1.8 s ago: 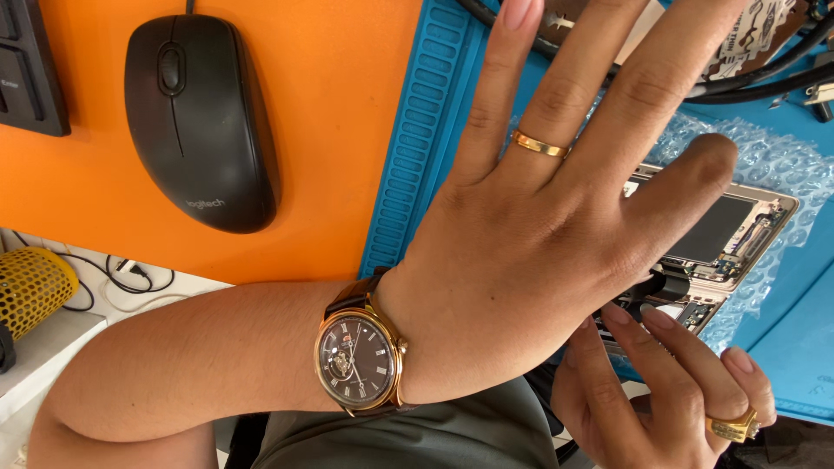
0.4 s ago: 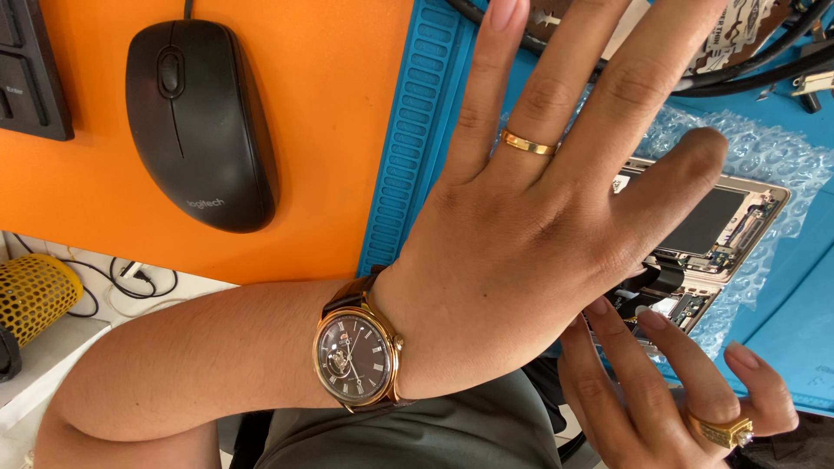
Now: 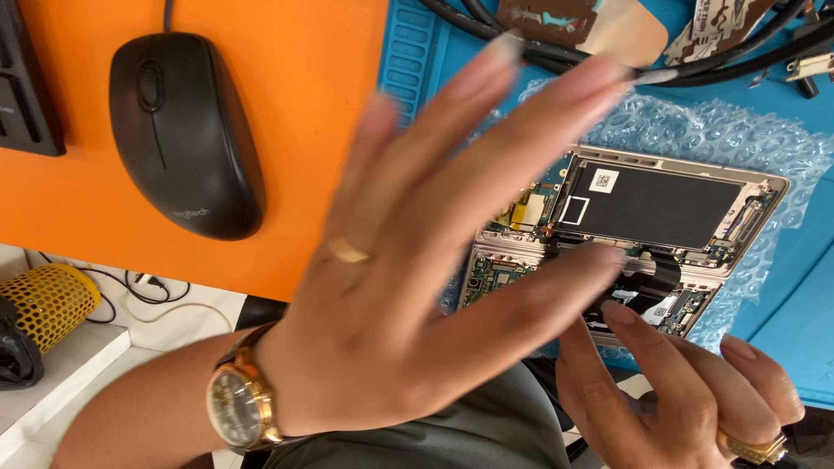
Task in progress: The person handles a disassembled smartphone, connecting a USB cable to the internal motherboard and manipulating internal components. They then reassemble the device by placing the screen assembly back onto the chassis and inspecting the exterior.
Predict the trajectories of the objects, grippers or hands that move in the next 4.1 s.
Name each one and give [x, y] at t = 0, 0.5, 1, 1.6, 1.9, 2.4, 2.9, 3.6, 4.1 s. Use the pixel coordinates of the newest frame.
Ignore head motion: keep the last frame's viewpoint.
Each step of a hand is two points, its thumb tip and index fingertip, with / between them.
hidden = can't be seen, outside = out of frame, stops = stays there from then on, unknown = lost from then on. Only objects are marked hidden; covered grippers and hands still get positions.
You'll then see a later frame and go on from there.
left hand: [532, 286]/[517, 193] [420, 305]/[448, 315] [415, 298]/[434, 308] [428, 309]/[439, 315] [445, 378]/[443, 313] stops
right hand: [560, 345]/[562, 331] [563, 356]/[557, 324] [556, 364]/[555, 339] [581, 352]/[595, 315] [550, 361]/[560, 331] [557, 360]/[557, 325] [559, 346]/[555, 335] [575, 366]/[584, 337] [566, 357]/[573, 318]

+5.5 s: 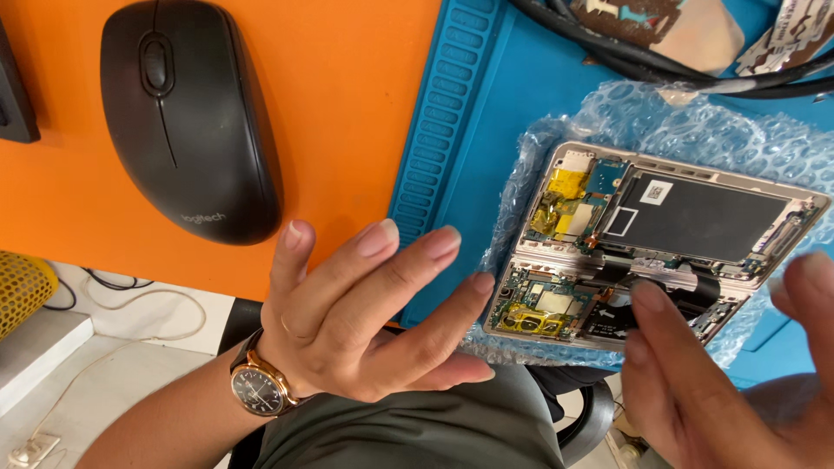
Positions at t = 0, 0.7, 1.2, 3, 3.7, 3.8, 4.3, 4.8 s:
foldable smartphone with exposed internals: [649, 264] [649, 264] [649, 264] [626, 255] [661, 276] [672, 286] outside outside
left hand: [495, 386]/[489, 286] [489, 392]/[490, 296] [486, 398]/[492, 301] [503, 368]/[492, 286] [541, 338]/[602, 330] [585, 388]/[641, 435] unknown
right hand: [682, 340]/[649, 326] [682, 318]/[596, 276] [637, 324]/[624, 244] [637, 386]/[736, 205] [608, 378]/[655, 235] [620, 394]/[660, 237] [744, 422]/outside outside

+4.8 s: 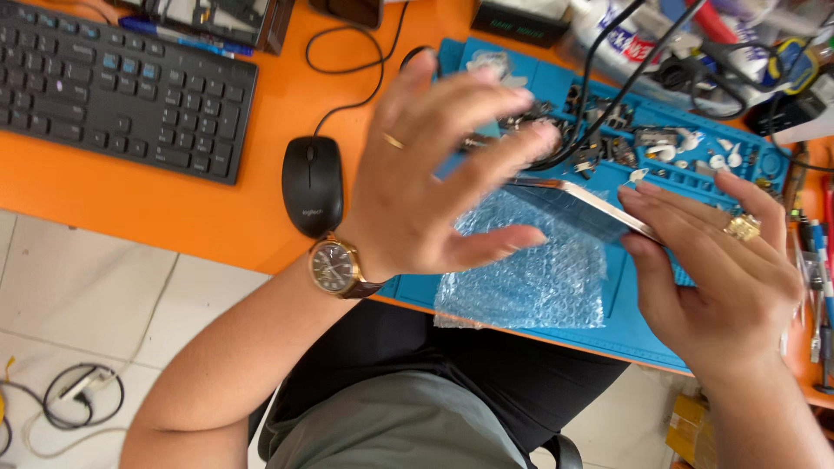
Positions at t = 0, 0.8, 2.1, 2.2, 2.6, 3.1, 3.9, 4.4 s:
foldable smartphone with exposed internals: [576, 208] [654, 181] [544, 200] [547, 201] [570, 212] [550, 190] [536, 213] [507, 214]
left hand: [537, 243]/[543, 137] [558, 234]/[660, 166] [441, 231]/[501, 210] [449, 233]/[515, 213] [473, 251]/[623, 212] [456, 240]/[525, 205] [431, 245]/[503, 217] [396, 241]/[480, 206]
right hand: [633, 233]/[631, 217] [753, 205]/[722, 157] [592, 254]/[592, 251] [592, 258]/[596, 253] [644, 265]/[610, 259] [633, 252]/[594, 260] [626, 254]/[592, 268] [619, 255]/[593, 260]

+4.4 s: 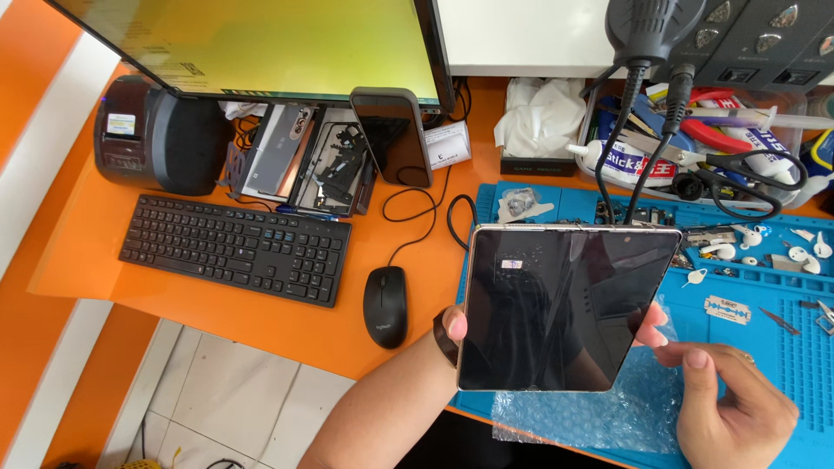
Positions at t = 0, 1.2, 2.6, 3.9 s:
left hand: [457, 336]/[536, 301] [472, 339]/[547, 307] [472, 341]/[552, 290] [463, 335]/[545, 296]
right hand: [691, 346]/[667, 353] [689, 343]/[666, 354] [688, 346]/[664, 359] [674, 358]/[640, 369]

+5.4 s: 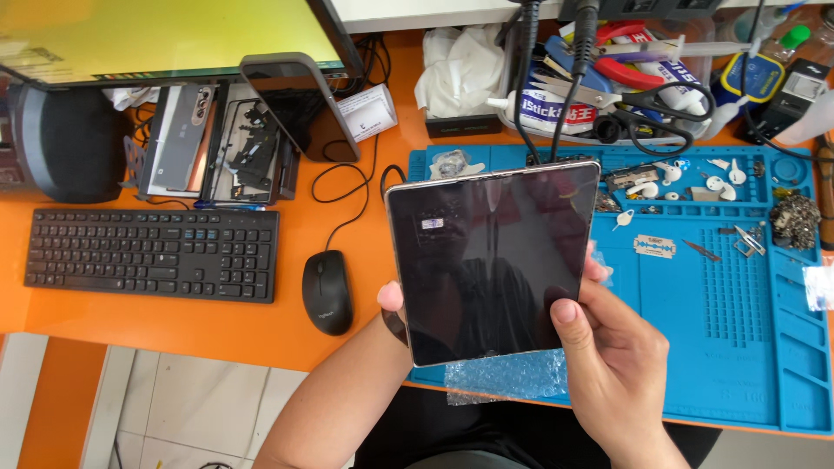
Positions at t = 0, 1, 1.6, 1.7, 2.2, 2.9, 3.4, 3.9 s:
foldable smartphone with exposed internals: [493, 264] [521, 263] [516, 253] [556, 279] [614, 298] [607, 297] [604, 293] [447, 227]
left hand: [389, 312]/[454, 261] [431, 299]/[498, 245] [483, 367]/[521, 188] [553, 374]/[535, 193] [597, 372]/[598, 250] [607, 311]/[628, 286] [615, 307]/[632, 283] [431, 234]/[531, 198]
right hand: [561, 310]/[550, 297] [571, 312]/[556, 320] [630, 320]/[619, 307] [686, 326]/[680, 310] [666, 330]/[692, 257] [609, 296]/[636, 248] [605, 289]/[634, 240] [762, 322]/[772, 225]

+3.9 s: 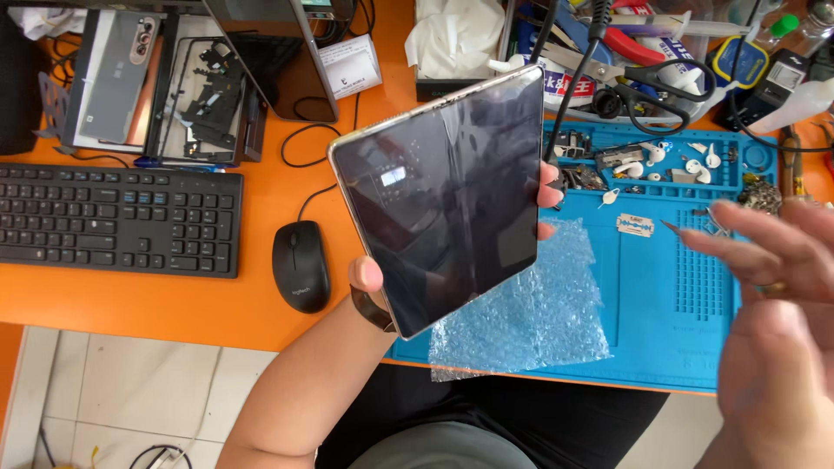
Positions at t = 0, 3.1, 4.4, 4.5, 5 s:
foldable smartphone with exposed internals: [450, 202] [424, 223] [510, 262] [504, 287] outside
left hand: [435, 209]/[539, 173] [511, 207]/[544, 235] [427, 337]/[571, 221] [424, 343]/[561, 230] [346, 456]/[552, 456]
right hand: [770, 307]/[777, 212] [504, 361]/[498, 313] [620, 350]/[625, 329] [594, 410]/[607, 369] outside

